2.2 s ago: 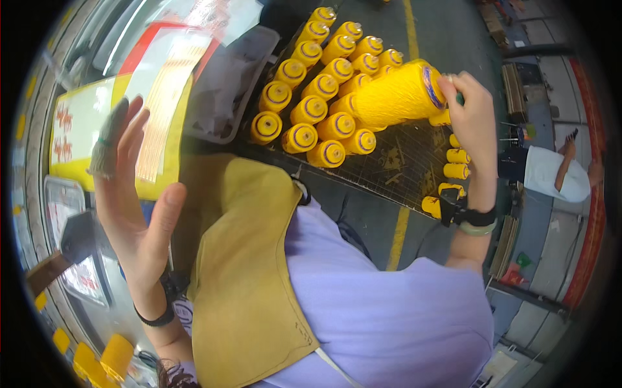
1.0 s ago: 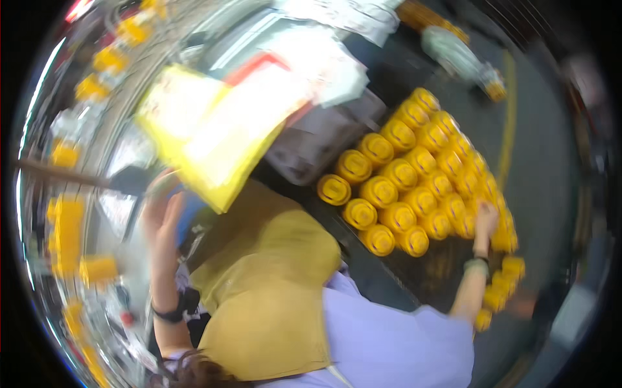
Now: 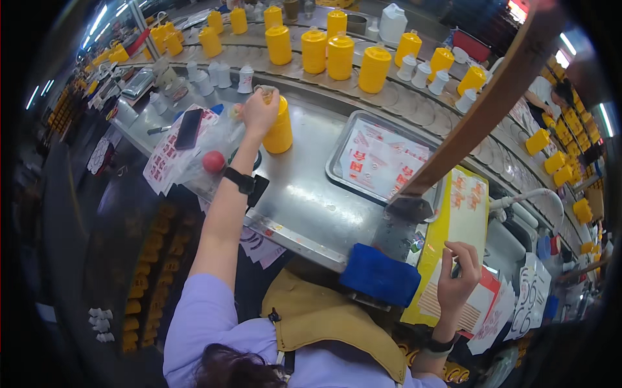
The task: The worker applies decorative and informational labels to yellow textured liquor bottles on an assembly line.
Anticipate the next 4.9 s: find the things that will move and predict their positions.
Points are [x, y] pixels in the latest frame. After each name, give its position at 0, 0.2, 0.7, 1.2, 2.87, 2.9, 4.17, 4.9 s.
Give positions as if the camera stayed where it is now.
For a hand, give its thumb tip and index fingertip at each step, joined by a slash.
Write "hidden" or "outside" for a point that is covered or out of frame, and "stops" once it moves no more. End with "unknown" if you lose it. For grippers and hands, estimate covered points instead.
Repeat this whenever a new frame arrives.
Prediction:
yellow textured bottle: [277, 126] [276, 126] [278, 117] [294, 46] [496, 153] stops
yellow textured bottle: [314, 51] [314, 51] [314, 51] [314, 51] [425, 83] [424, 83] [406, 249] [408, 253]
small green scraper: [455, 269] [450, 275] [457, 278] [465, 273] [446, 275] [446, 277] hidden [405, 284]
left hand: [280, 91]/[270, 93] [283, 97]/[270, 96] [285, 97]/[269, 83] [299, 35]/[279, 27] [398, 58]/[388, 63] [394, 56]/[385, 61] [381, 220]/[394, 202] unknown
right hand: [445, 252]/[448, 246] [443, 259]/[444, 253] [450, 263]/[452, 259] [460, 260]/[461, 257] [438, 259]/[442, 254] [437, 260]/[441, 255] [378, 279]/[425, 243] [377, 282]/[425, 244]

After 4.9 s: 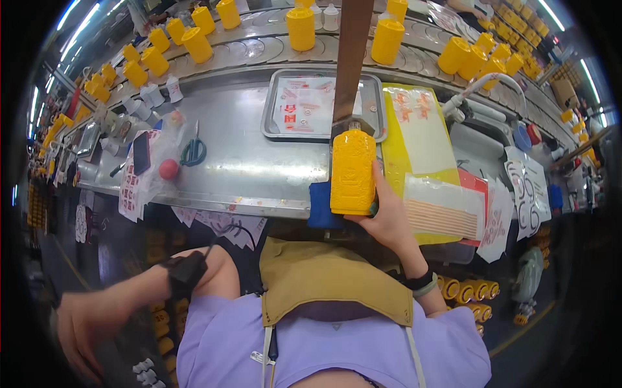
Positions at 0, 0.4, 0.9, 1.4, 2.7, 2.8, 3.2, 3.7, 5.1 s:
yellow textured bottle: [353, 172] [342, 176] [339, 184] [339, 188] [355, 189] [354, 187] [353, 186] [354, 187] [361, 184]
blue patterned decal strip: hidden hidden [463, 160] [464, 155] [404, 130] [403, 130] [404, 131] [391, 128] [365, 144]
small green scraper: [373, 208] [366, 218] hidden hidden [434, 149] [432, 148] [433, 150] [421, 146] [408, 134]
left hand: [68, 340]/[75, 350] [327, 159]/[318, 140] [349, 171]/[331, 144] [351, 177]/[327, 142] [357, 179]/[335, 151] [365, 176]/[337, 147] [358, 176]/[335, 141] [367, 181]/[333, 144] [366, 172]/[343, 134]
right hand: [346, 215]/[376, 161] [347, 221]/[367, 172] [470, 163]/[468, 158] [470, 157]/[473, 155] [415, 146]/[407, 132] [414, 147]/[406, 132] [415, 148]/[406, 131] [408, 143]/[392, 126] [401, 140]/[383, 137]

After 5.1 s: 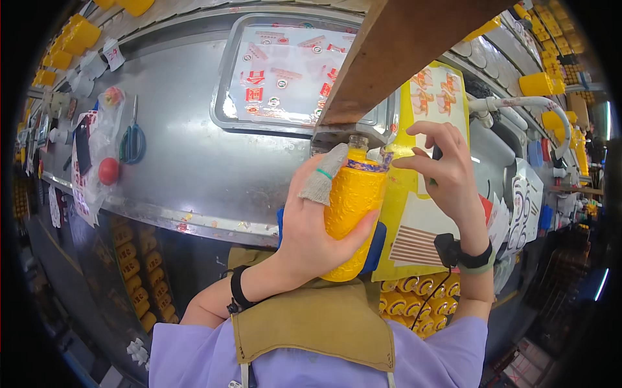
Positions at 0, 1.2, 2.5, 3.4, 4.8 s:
blue patterned decal strip: [369, 166] [358, 164] stops
small green scraper: [435, 160] [418, 211] [424, 199] [409, 206] [410, 208]
left hand: [363, 212]/[339, 155] [356, 217]/[335, 156] [335, 212]/[322, 151] [346, 210]/[329, 155] [353, 215]/[336, 162]
right hand: [421, 161]/[398, 157] [390, 184]/[387, 166] [390, 183]/[391, 164] [370, 189]/[374, 168] [373, 189]/[379, 168]

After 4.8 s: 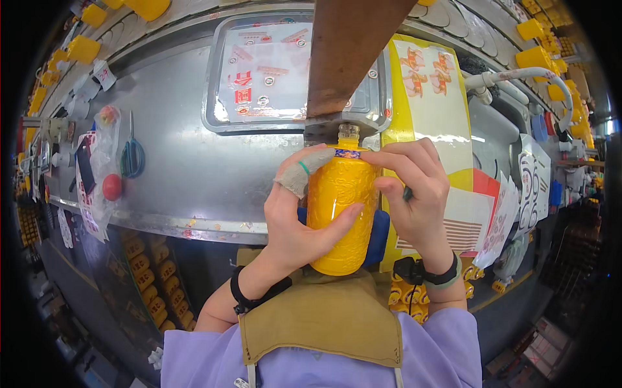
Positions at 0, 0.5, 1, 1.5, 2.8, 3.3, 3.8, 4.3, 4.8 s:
small green scraper: [407, 194] [393, 192] [406, 199] [405, 197] [411, 195] [410, 195] [382, 241] [357, 275] [363, 257]
left hand: [350, 207]/[326, 154] [354, 209]/[325, 152] [349, 208]/[329, 156] [351, 208]/[337, 159] [347, 208]/[334, 158] [267, 152]/[328, 146] [246, 130]/[319, 142] [272, 139]/[325, 140] [272, 136]/[323, 137]
right hand: [366, 178]/[371, 155] [353, 180]/[357, 152] [369, 183]/[367, 154] [371, 181]/[364, 154] [384, 175]/[370, 158] [385, 169]/[371, 157] [354, 261]/[387, 181] [356, 254]/[359, 206] [360, 248]/[379, 194]

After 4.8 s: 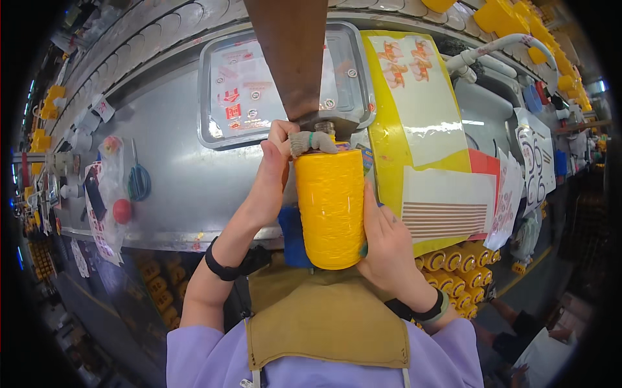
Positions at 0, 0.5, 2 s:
left hand: [257, 143]/[310, 138] [266, 141]/[318, 141] [268, 137]/[326, 145]

